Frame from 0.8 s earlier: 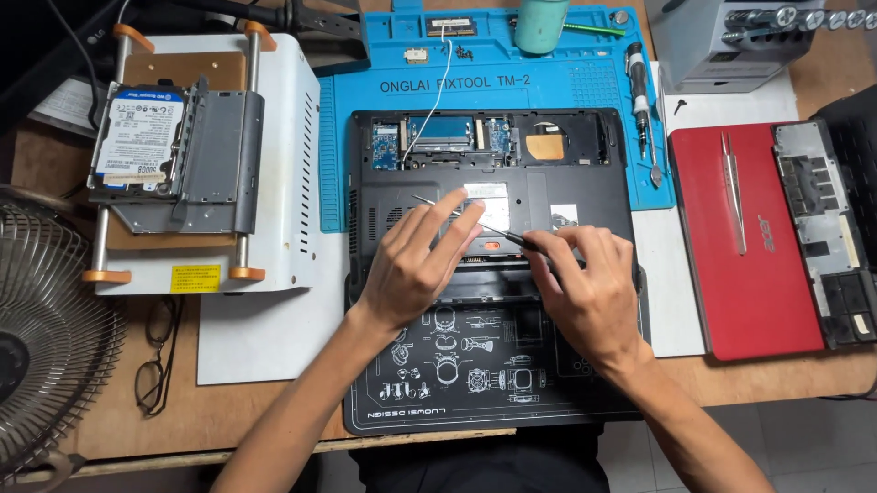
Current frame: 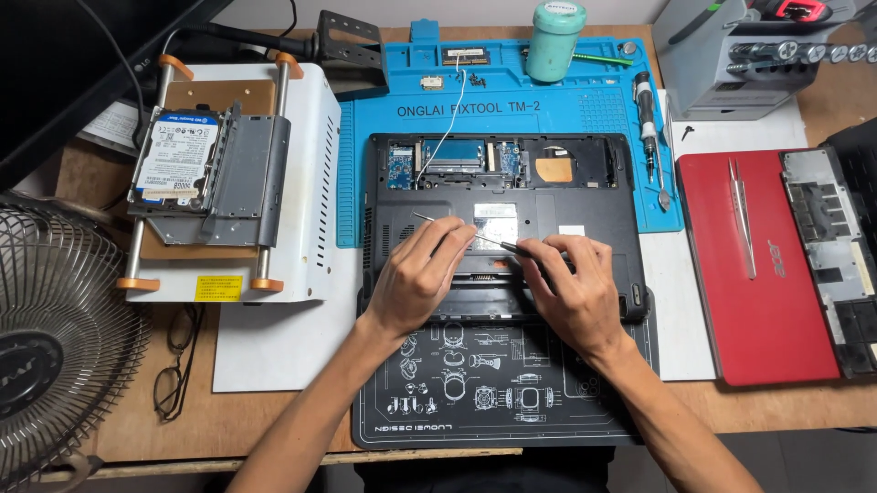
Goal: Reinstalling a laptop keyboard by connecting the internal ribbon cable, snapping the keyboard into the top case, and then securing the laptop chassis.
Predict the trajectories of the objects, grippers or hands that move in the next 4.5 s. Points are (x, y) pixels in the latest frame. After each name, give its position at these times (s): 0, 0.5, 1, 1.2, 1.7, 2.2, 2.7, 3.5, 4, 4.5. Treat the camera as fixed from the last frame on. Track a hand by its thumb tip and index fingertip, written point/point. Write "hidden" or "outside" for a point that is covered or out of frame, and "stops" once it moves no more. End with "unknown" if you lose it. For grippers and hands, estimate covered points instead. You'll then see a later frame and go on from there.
mint-green laptop with black underside: (500, 227) (500, 227) (500, 227) (500, 227) (500, 227) (500, 227) (500, 231) (504, 227) (560, 194) (543, 176)
thin black-handled screwdriver: (496, 244) (504, 240) (510, 239) (512, 240) (679, 233) (672, 266) (706, 308) stops
left hand: (468, 239)/(476, 233) (467, 240)/(477, 235) (467, 244)/(479, 236) (467, 245)/(480, 236) (418, 198)/(389, 170) (405, 190)/(379, 166) (396, 188)/(377, 161) (385, 166)/(350, 154) (382, 138)/(374, 106) (366, 175)/(335, 144)
right hand: (529, 254)/(523, 241) (527, 256)/(522, 242) (526, 259)/(522, 245) (525, 257)/(521, 245) (663, 241)/(672, 231) (654, 287)/(676, 281) (611, 244)/(638, 227) (615, 247)/(664, 214) (685, 241)/(738, 200) (632, 187)/(693, 178)

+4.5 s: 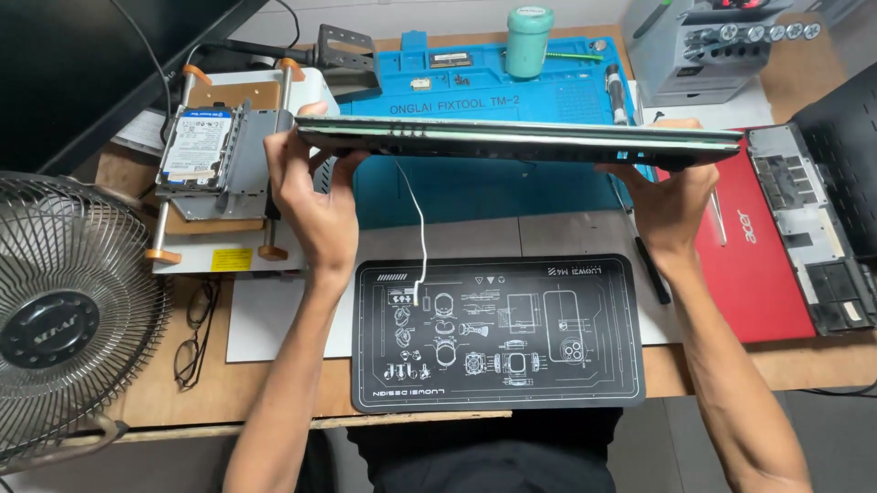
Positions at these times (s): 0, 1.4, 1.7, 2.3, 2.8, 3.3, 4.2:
mint-green laptop with black underside: (510, 142) (518, 133) (517, 132) (498, 159) (490, 163) stops
left hand: (354, 142)/(324, 111) (517, 121)/(520, 105) (513, 121)/(516, 127) (506, 268)/(506, 265) (500, 302)/(496, 308) (511, 268)/(500, 237) (474, 171)/(473, 165)
right hand: (596, 155)/(646, 140) (627, 161)/(648, 94) (693, 88)/(668, 77) outside/(695, 13) outside (652, 63)/(712, 28) (493, 164)/(496, 163)

